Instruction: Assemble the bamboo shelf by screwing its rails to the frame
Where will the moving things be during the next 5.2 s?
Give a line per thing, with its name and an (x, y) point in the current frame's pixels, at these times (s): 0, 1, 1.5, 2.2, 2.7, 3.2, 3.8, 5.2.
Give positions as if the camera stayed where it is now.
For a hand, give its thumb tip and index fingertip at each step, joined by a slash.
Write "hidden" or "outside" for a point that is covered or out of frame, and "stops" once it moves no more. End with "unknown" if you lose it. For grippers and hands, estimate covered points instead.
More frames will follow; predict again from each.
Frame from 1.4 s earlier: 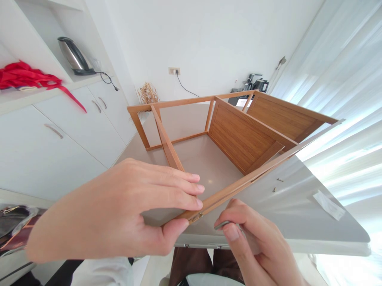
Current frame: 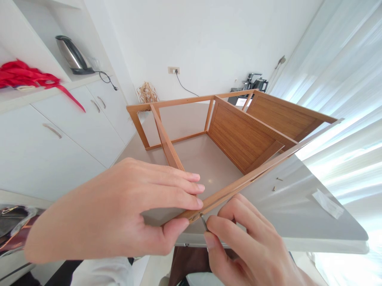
metal hex key: (205, 225) (205, 224) (209, 227) (215, 231) (208, 227) (206, 223) (206, 222) (212, 241)
right hand: (218, 226)/(212, 244) (202, 238)/(188, 235) unknown

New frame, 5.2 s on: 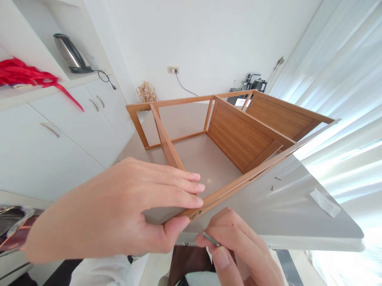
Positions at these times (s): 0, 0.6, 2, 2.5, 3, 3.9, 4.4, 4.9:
metal hex key: (212, 240) (212, 234) (204, 220) (204, 222) (212, 234) (204, 218) (204, 220) (201, 233)
right hand: (216, 246)/(201, 244) (221, 236)/(216, 247) (204, 229)/(196, 236) (208, 221)/(185, 243) (213, 239)/(191, 252) (220, 224)/(205, 221) (202, 227)/(184, 242) (197, 248)/(181, 249)

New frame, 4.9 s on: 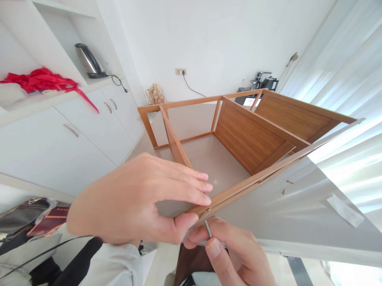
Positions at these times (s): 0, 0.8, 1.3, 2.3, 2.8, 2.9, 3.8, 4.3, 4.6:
metal hex key: (208, 230) (215, 216) stops
right hand: (205, 244)/(190, 243) (228, 222)/(218, 227) (231, 225)/(221, 232) (221, 223)/(215, 242) (212, 224)/(190, 236) (210, 227)/(189, 233) (226, 221)/(224, 235) (227, 223)/(228, 244) (224, 226)/(227, 249)

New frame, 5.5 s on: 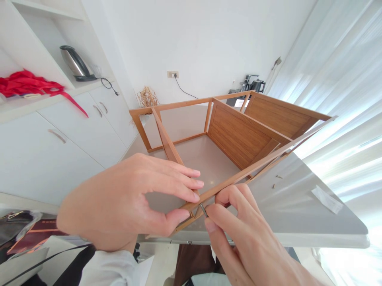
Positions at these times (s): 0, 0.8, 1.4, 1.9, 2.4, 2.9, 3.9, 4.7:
metal hex key: (205, 211) (204, 210) (205, 212) (209, 223) (205, 212) stops
right hand: (215, 218)/(217, 239) (211, 217)/(206, 237) (204, 218)/(186, 233) (213, 233)/(203, 241) (214, 219)/(210, 228) (215, 221)/(213, 235) (213, 216)/(214, 237) (211, 216)/(206, 229)

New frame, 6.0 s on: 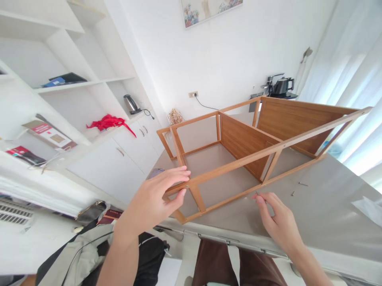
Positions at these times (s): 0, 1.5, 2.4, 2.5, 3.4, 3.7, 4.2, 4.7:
metal hex key: (258, 195) (254, 194) (345, 211) (346, 211) (298, 201) (252, 199) (250, 205) (248, 206)
small metal screw: (292, 194) (292, 194) (292, 194) (292, 194) (266, 186) (244, 195) (244, 201) (244, 201)
right hand: (258, 199)/(254, 201) (255, 198)/(250, 200) (346, 211)/(339, 211) (349, 211)/(340, 211) (302, 204)/(291, 204) (257, 203)/(251, 207) (252, 209)/(247, 211) (251, 210)/(245, 211)

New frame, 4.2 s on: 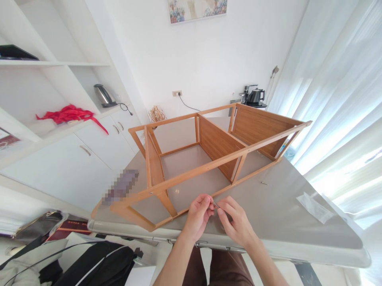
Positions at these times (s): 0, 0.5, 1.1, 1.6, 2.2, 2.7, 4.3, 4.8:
bamboo shelf frame: (210, 154) (210, 154) (210, 154) (210, 154) (210, 154) (210, 154) (223, 149) (220, 148)
metal hex key: (218, 207) (217, 207) (196, 216) (186, 235) (181, 227) (217, 219) hidden hidden
small metal screw: (213, 203) (213, 202) (193, 211) (184, 231) hidden hidden hidden hidden
left hand: (209, 198)/(211, 202) (211, 198)/(213, 202) (192, 211)/(192, 210) (179, 227)/(180, 229) (178, 222)/(177, 224) (218, 214)/(215, 220) (242, 174)/(233, 166) (242, 174)/(232, 164)
right hand: (220, 210)/(215, 213) (219, 211)/(214, 212) (199, 221)/(196, 229) (186, 237)/(186, 246) (183, 232)/(185, 240) (221, 222)/(221, 234) unknown

